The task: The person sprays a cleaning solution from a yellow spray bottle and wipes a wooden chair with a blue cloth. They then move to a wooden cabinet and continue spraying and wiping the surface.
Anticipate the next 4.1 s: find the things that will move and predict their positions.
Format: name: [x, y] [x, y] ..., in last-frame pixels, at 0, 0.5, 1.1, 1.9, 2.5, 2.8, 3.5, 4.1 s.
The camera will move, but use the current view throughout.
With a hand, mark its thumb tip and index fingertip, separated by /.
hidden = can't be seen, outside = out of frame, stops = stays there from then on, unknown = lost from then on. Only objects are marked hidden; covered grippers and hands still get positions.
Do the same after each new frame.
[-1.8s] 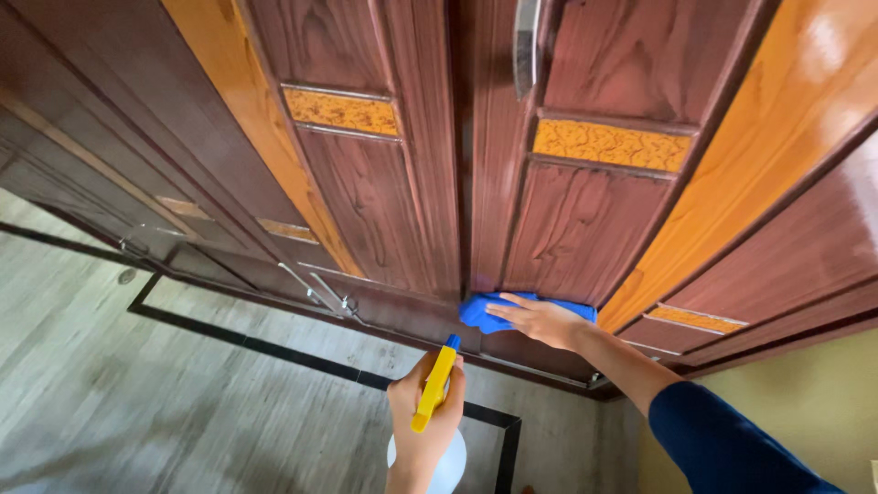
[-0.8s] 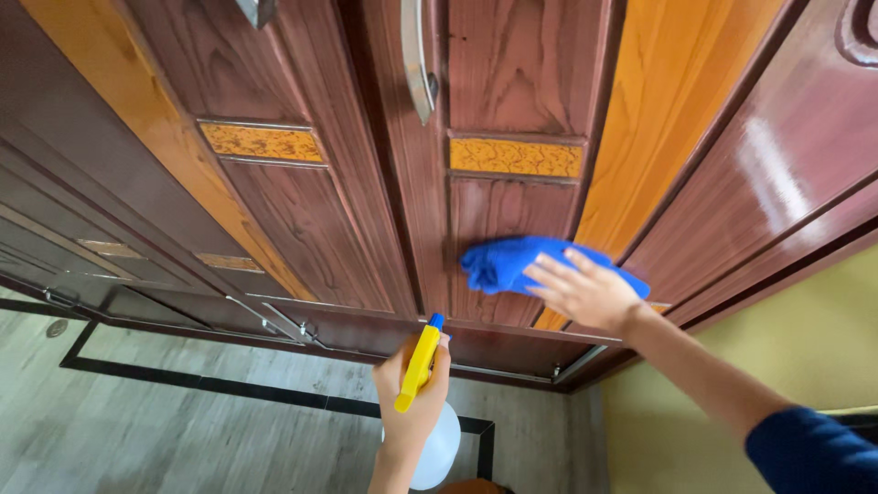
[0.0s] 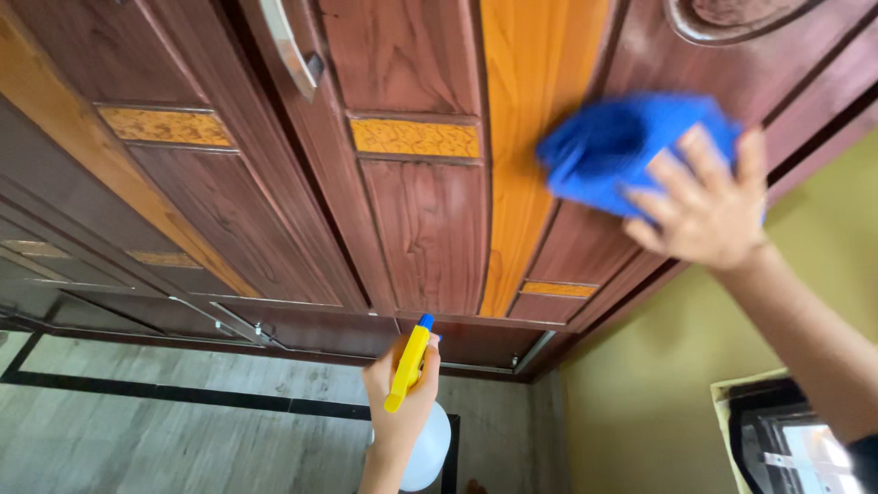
white spray bottle with yellow nozzle: [417, 420] [433, 412] [415, 422] [368, 441] [422, 421] [383, 409] [85, 278] outside
blue cloth: [638, 155] [572, 264] [539, 332] [443, 307] [592, 297] [492, 278] [225, 69] outside
left hand: [431, 341]/[430, 342] [448, 335]/[446, 338] [418, 350]/[418, 352] [367, 369]/[365, 375] [438, 343]/[436, 346] [395, 343]/[393, 345] [109, 238]/[101, 226] outside
right hand: [624, 227]/[630, 192] [575, 302]/[562, 279] [545, 342]/[508, 334] [454, 325]/[423, 310] [603, 318]/[566, 302] [503, 301]/[469, 282] [232, 142]/[182, 82] outside

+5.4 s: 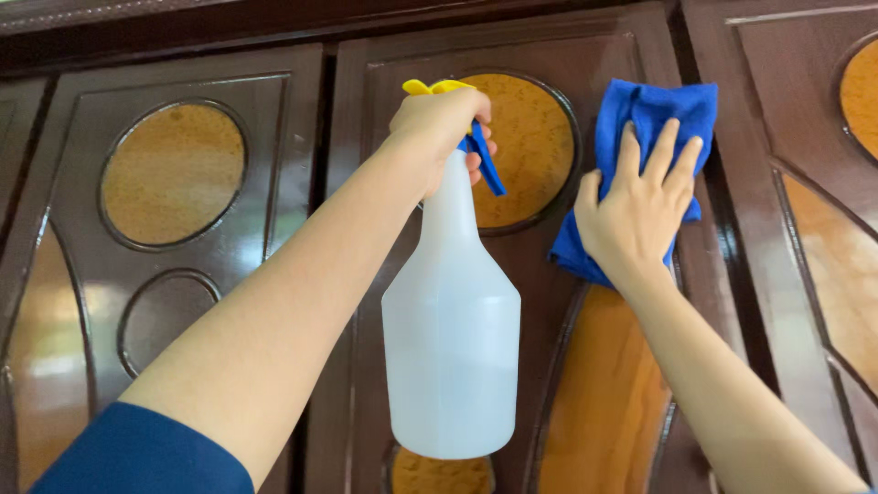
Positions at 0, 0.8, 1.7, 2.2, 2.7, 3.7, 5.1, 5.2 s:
white spray bottle with yellow nozzle: [450, 302] [357, 273] [348, 258] [345, 242] [362, 234] [438, 334] [359, 373] [379, 384]
blue cloth: [639, 172] [461, 203] [638, 125] [524, 92] [438, 149] [669, 191] [482, 214] [517, 198]
left hand: [484, 119]/[478, 127] [399, 89]/[396, 100] [408, 75]/[402, 85] [391, 50]/[384, 59] [401, 47]/[392, 58] [501, 141]/[496, 152] [430, 164]/[422, 175] [451, 174]/[442, 185]
right hand: [593, 178]/[632, 126] [409, 207]/[409, 165] [601, 124]/[632, 85] [493, 96]/[507, 56] [382, 142]/[390, 121] [634, 207]/[657, 153] [448, 249]/[446, 191] [502, 239]/[498, 182]

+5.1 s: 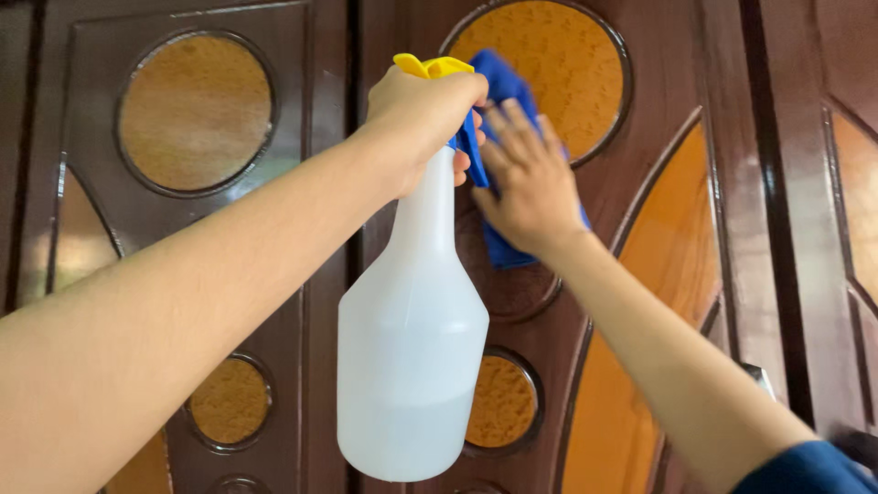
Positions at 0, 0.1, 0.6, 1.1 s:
white spray bottle with yellow nozzle: [413, 309] [433, 318] [417, 339] [374, 339]
blue cloth: [519, 154] [554, 137] [670, 167] [452, 236]
left hand: [482, 101]/[471, 113] [504, 111]/[492, 123] [481, 133]/[473, 146] [444, 127]/[436, 143]
right hand: [481, 190]/[482, 130] [536, 179]/[535, 120] [632, 184]/[658, 127] [388, 245]/[397, 197]

